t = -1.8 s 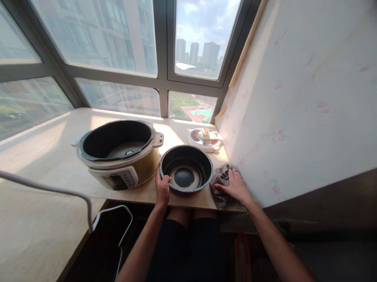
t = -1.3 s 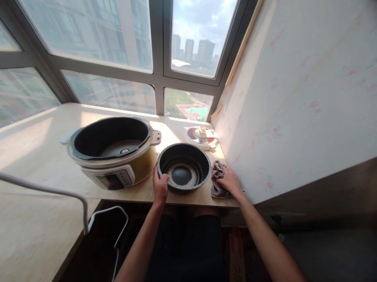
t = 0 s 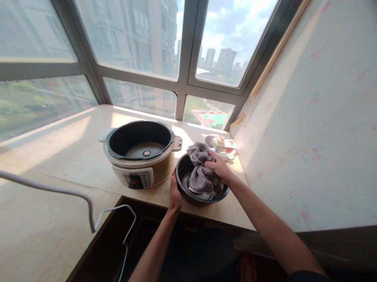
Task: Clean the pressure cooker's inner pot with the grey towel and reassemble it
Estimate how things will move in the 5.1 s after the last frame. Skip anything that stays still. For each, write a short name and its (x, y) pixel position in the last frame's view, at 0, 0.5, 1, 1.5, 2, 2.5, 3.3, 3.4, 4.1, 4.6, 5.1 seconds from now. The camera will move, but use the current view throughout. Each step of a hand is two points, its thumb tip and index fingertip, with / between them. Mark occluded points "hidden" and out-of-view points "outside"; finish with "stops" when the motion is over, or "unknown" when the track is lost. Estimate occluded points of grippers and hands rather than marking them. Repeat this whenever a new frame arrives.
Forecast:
black and gold inner pot: (200, 180) (206, 174) (202, 179) (201, 175) (203, 170) (204, 177) (202, 176) (202, 176) (204, 178) (203, 176) (204, 174)
grey towel: (202, 169) (182, 178) (199, 155) (224, 181) (199, 195) (189, 174) (209, 186) (212, 187) (205, 165) (215, 177) (206, 189)
left hand: (172, 175)/(182, 165) (169, 173)/(183, 166) (183, 178)/(176, 165) (182, 177)/(174, 166) (180, 177)/(177, 166) (180, 174)/(178, 167) (181, 175)/(176, 167) (181, 175)/(176, 167) (181, 178)/(177, 166) (182, 176)/(167, 165) (182, 176)/(182, 167)
right hand: (205, 165)/(199, 154) (186, 176)/(177, 165) (203, 160)/(197, 149) (224, 179)/(214, 177) (194, 187)/(190, 188) (188, 171)/(184, 169) unknown

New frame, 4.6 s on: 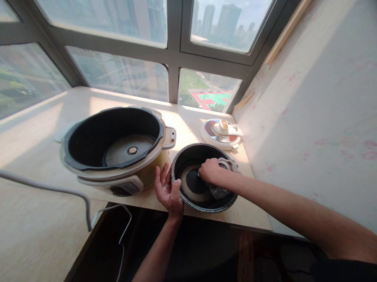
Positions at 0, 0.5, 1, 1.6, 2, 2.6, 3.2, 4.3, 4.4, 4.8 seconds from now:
grey towel: (220, 182) (209, 197) (207, 169) (228, 198) (204, 196) (198, 159) (248, 163) (250, 201) (249, 202) (236, 202)
left hand: (178, 179)/(158, 166) (178, 180)/(178, 168) (178, 179)/(173, 164) (178, 178)/(178, 171) (174, 178)/(176, 168) (178, 178)/(172, 165) (178, 179)/(173, 166) (211, 210)/(214, 212) (205, 208)/(213, 211) (211, 191)/(218, 196)
right hand: (204, 175)/(204, 176) (198, 191)/(192, 187) (187, 169)/(185, 168) (214, 188)/(209, 189) (186, 181)/(182, 181) (208, 150)/(208, 149) (259, 154)/(247, 147) (266, 194)/(264, 189) (263, 197)/(261, 191) (238, 216)/(247, 204)

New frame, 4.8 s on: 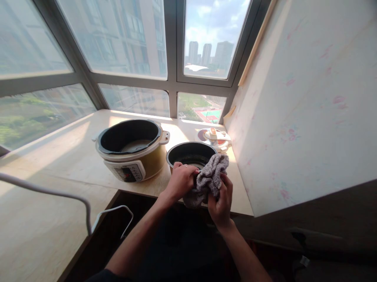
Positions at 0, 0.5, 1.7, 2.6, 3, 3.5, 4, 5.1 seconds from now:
black and gold inner pot: (192, 162) (191, 164) (194, 165) (190, 166) (197, 171) (197, 171) (197, 173) (193, 173)
grey towel: (209, 178) (211, 166) (224, 169) (203, 183) (228, 170) (230, 169) (228, 181) (225, 174)
left hand: (193, 173)/(198, 177) (185, 161)/(190, 165) (177, 152)/(181, 161) (198, 150)/(190, 169) (184, 143)/(183, 163) (168, 142)/(173, 161) (195, 152)/(189, 164) (175, 150)/(171, 168)
right hand: (211, 189)/(214, 177) (216, 170)/(218, 149) (222, 157)/(211, 151) (214, 176)/(204, 155) (223, 161)/(214, 149) (221, 158)/(213, 152) (223, 163)/(213, 160) (216, 160)/(213, 155)

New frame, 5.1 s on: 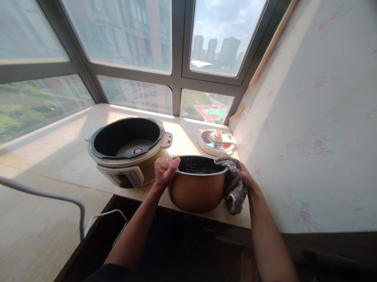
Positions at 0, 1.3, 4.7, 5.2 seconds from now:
black and gold inner pot: (198, 183) (199, 180) (215, 164) (215, 172)
grey towel: (234, 185) (219, 204) (243, 187) (243, 192)
left hand: (179, 157)/(174, 177) (216, 173)/(205, 185) (169, 152)/(170, 169) (177, 154)/(185, 176)
right hand: (224, 168)/(220, 162) (229, 185)/(222, 176) (246, 168)/(245, 164) unknown

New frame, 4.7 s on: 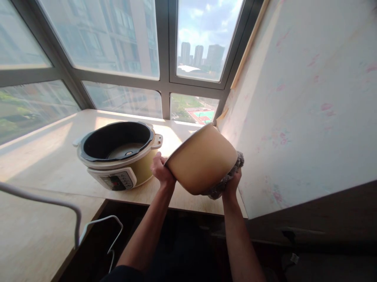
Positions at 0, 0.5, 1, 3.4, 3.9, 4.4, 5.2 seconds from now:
black and gold inner pot: (201, 160) (201, 166) (199, 169) stops
grey towel: (229, 179) (230, 184) (230, 189) hidden (144, 182) (85, 190) (53, 106)
left hand: (159, 151)/(161, 167) (166, 152)/(175, 172) (181, 162)/(181, 180) (186, 185)/(184, 157) (143, 195)/(149, 156) unknown

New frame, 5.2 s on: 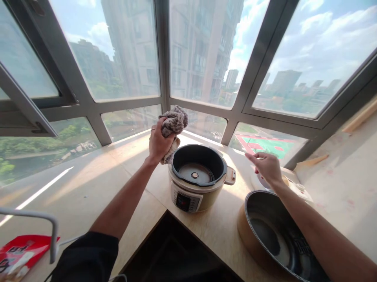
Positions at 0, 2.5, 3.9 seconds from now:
grey towel: (173, 128) (209, 163) hidden
left hand: (173, 134)/(168, 120) (216, 155)/(215, 160) unknown
right hand: (244, 154)/(247, 162) (224, 150)/(219, 157) (221, 153)/(218, 157)

